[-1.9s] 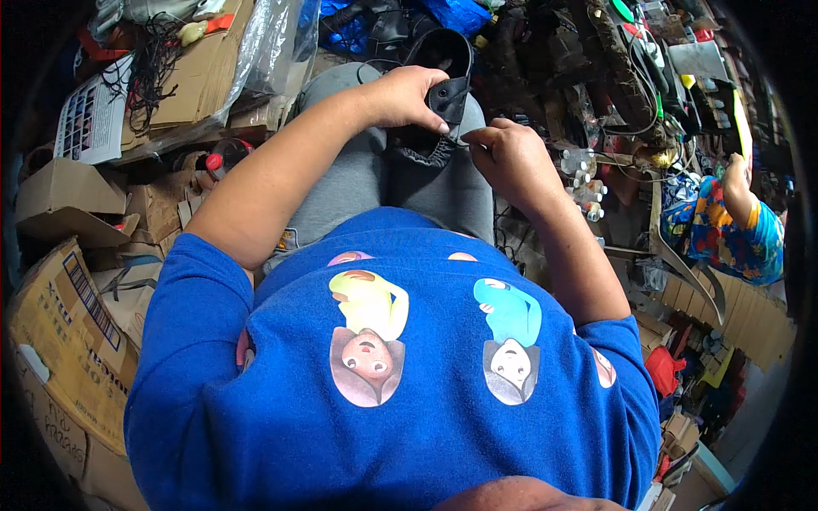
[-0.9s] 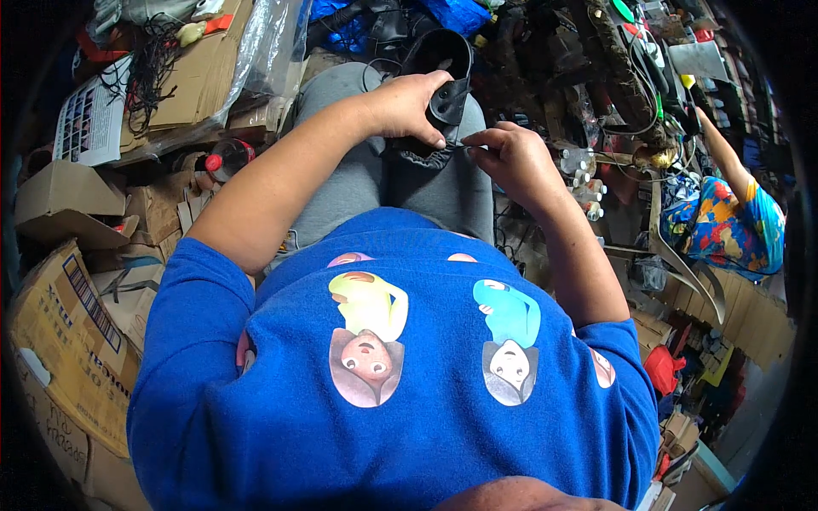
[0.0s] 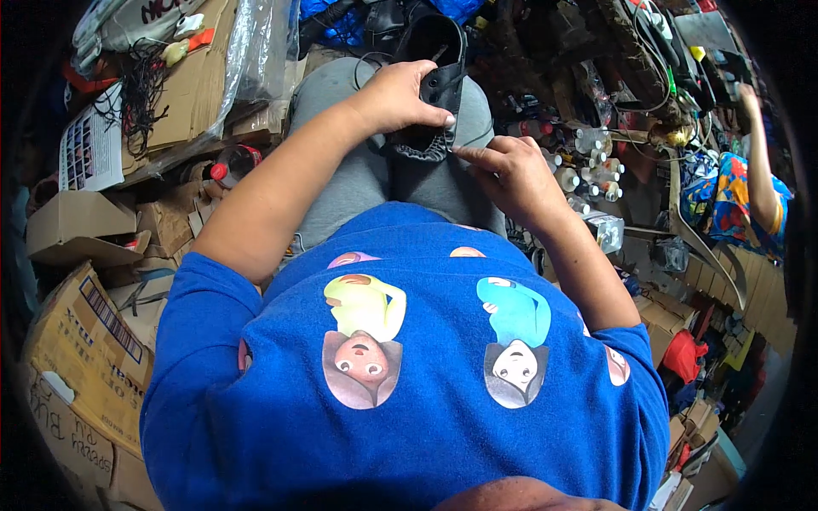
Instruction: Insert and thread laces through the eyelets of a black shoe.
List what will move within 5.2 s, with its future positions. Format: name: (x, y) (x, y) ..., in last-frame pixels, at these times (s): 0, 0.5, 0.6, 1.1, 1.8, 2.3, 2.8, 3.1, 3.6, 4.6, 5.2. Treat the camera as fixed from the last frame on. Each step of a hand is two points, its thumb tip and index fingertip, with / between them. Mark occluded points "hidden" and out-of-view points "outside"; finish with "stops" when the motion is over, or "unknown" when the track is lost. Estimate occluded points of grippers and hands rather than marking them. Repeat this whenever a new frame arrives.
black leather shoe: (432, 88) (433, 89) (433, 89) (432, 87) (432, 87) (433, 86) (433, 85) (437, 85) (451, 82) (450, 80) (425, 76)
black lace: (468, 143) (462, 145) (461, 145) (460, 140) (459, 136) (457, 133) (460, 134) (462, 136) (473, 136) (480, 133) (327, 50)
left hand: (447, 125)/(440, 91) (432, 131)/(441, 86) (429, 129)/(441, 86) (427, 118)/(441, 93) (426, 115)/(439, 94) (429, 113)/(442, 92) (431, 108)/(446, 92) (430, 108)/(443, 103) (458, 98)/(464, 92) (445, 108)/(461, 95) (254, 5)/outside
right hand: (484, 168)/(467, 151) (487, 145)/(473, 128) (484, 144)/(469, 127) (481, 135)/(468, 121) (481, 131)/(468, 120) (477, 130)/(463, 117) (475, 120)/(460, 109) (479, 128)/(460, 112) (489, 121)/(476, 105) (478, 113)/(468, 109) (461, 120)/(449, 108)

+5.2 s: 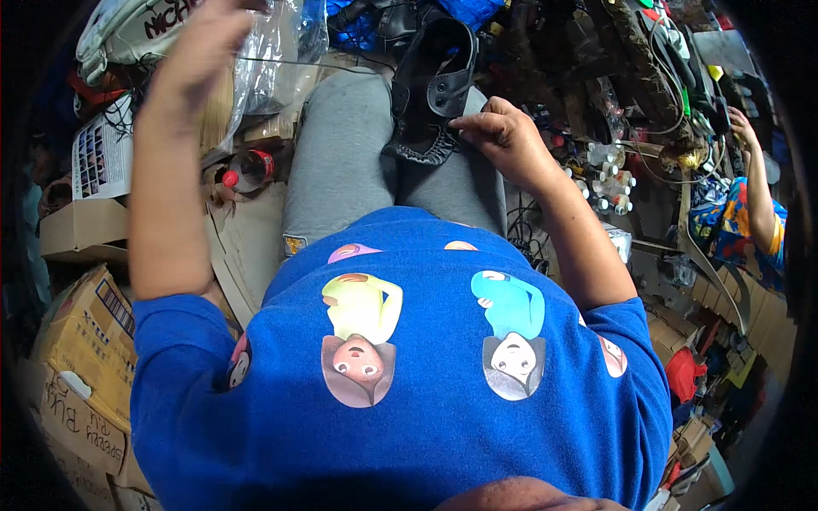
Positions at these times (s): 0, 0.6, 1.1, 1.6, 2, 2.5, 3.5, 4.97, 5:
black lace: (335, 66) (333, 96) (429, 132) (430, 127) (430, 129) (431, 129) (436, 126) (442, 132) (442, 131)
left hand: (261, 22)/outside (384, 133)/(404, 125) (411, 135)/(422, 127) (406, 124)/(416, 117) (406, 125)/(416, 118) (405, 126)/(417, 123) (418, 121)/(422, 116) (423, 138)/(424, 126) (417, 137)/(417, 127)

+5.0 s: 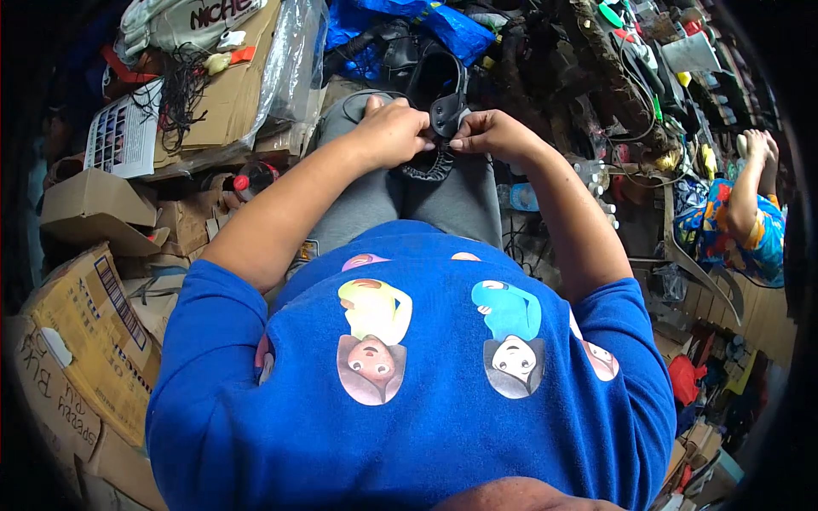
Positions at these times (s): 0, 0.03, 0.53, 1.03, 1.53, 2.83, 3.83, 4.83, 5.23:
black lace: (441, 146) (441, 145) (455, 156) (448, 136) (435, 147) (442, 131) (461, 131) (457, 145) (449, 147)
left hand: (425, 151)/(425, 141) (419, 150)/(419, 142) (420, 144)/(418, 142) (421, 145)/(423, 143) (358, 161)/(367, 154) (417, 83)/(424, 100) (434, 123)/(444, 94) (434, 139)/(444, 134) (426, 146)/(436, 142)
right hand: (453, 148)/(460, 148) (456, 145)/(464, 146) (478, 160)/(479, 157) (473, 139)/(472, 128) (517, 155)/(515, 151) (464, 115)/(442, 126) (476, 134)/(471, 127) (468, 151)/(459, 142) (469, 153)/(459, 151)

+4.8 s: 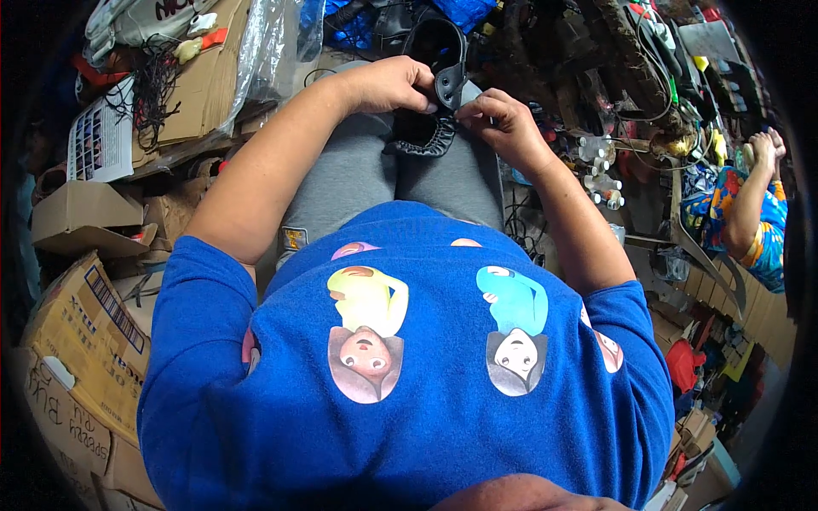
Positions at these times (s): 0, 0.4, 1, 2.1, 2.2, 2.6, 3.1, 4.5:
black leather shoe: (436, 87) (437, 86) (431, 84) (419, 85) (419, 85) (446, 87) (433, 90) (451, 88)
black lace: (456, 120) (448, 123) (463, 126) (488, 120) (503, 107) (468, 127) (479, 145) (484, 129)
left hand: (430, 114)/(442, 108) (422, 121)/(434, 117) (405, 125)/(410, 94) (258, 44)/(277, 53) (320, 38)/(324, 26) (455, 123)/(454, 94) (430, 113)/(430, 85) (455, 104)/(458, 101)
right hand: (468, 126)/(459, 117) (469, 130)/(459, 128) (485, 118)/(482, 125) (552, 133)/(524, 136) (555, 114)/(534, 112) (470, 130)/(491, 130) (511, 156)/(527, 167) (511, 139)/(492, 121)

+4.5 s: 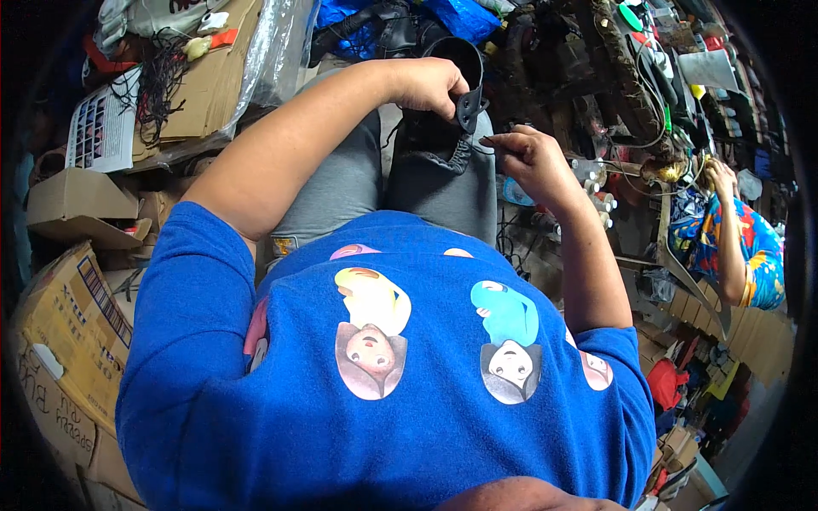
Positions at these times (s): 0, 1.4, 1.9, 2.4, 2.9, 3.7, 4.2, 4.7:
black leather shoe: (451, 109) (463, 103) (481, 108) (477, 109) (475, 104) (467, 100) (477, 104) (478, 104)
black lace: (479, 149) (484, 141) (501, 140) (504, 140) (494, 140) (492, 137) (508, 131) (513, 128)
left hand: (453, 124)/(457, 120) (452, 117)/(465, 117) (482, 123)/(485, 121) (485, 124)/(493, 123) (483, 125)/(471, 119) (459, 123)/(467, 120) (479, 122)/(485, 117) (477, 121)/(484, 123)
right hand: (506, 161)/(488, 142) (500, 155)/(488, 138) (508, 154)/(494, 141) (505, 145)/(492, 135) (503, 155)/(493, 139) (511, 146)/(500, 131) (516, 145)/(506, 130) (516, 138)/(505, 127)

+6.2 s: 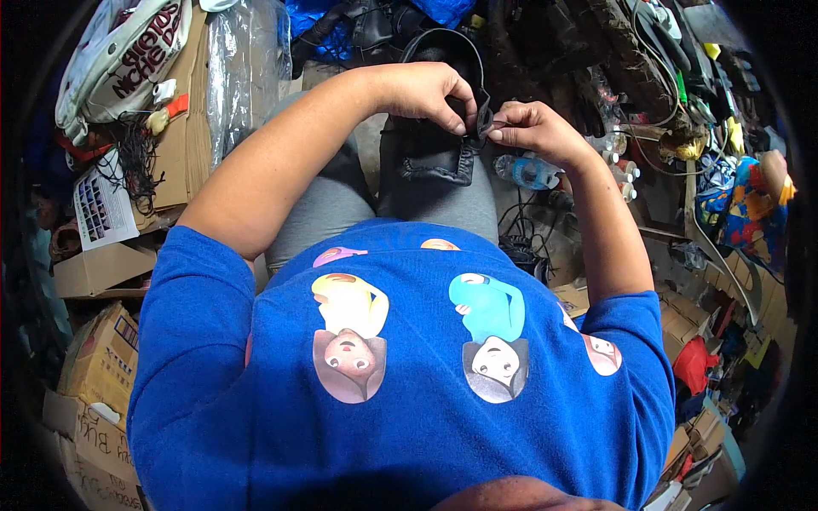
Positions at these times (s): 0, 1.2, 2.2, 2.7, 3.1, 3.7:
black leather shoe: (445, 111) (437, 108) (404, 100) (408, 97) stops
black lace: (493, 125) (467, 132) (324, 155) (385, 118) (417, 118) (417, 116)
left hand: (454, 132)/(466, 126) (442, 131)/(457, 121) (276, 143)/(291, 118) (363, 137)/(372, 126) (383, 123)/(393, 115) (374, 122)/(387, 113)
right hand: (492, 139)/(485, 134) (477, 142)/(471, 136) (462, 126)/(431, 109) (471, 127)/(451, 105) (459, 122)/(464, 111) (458, 123)/(464, 112)

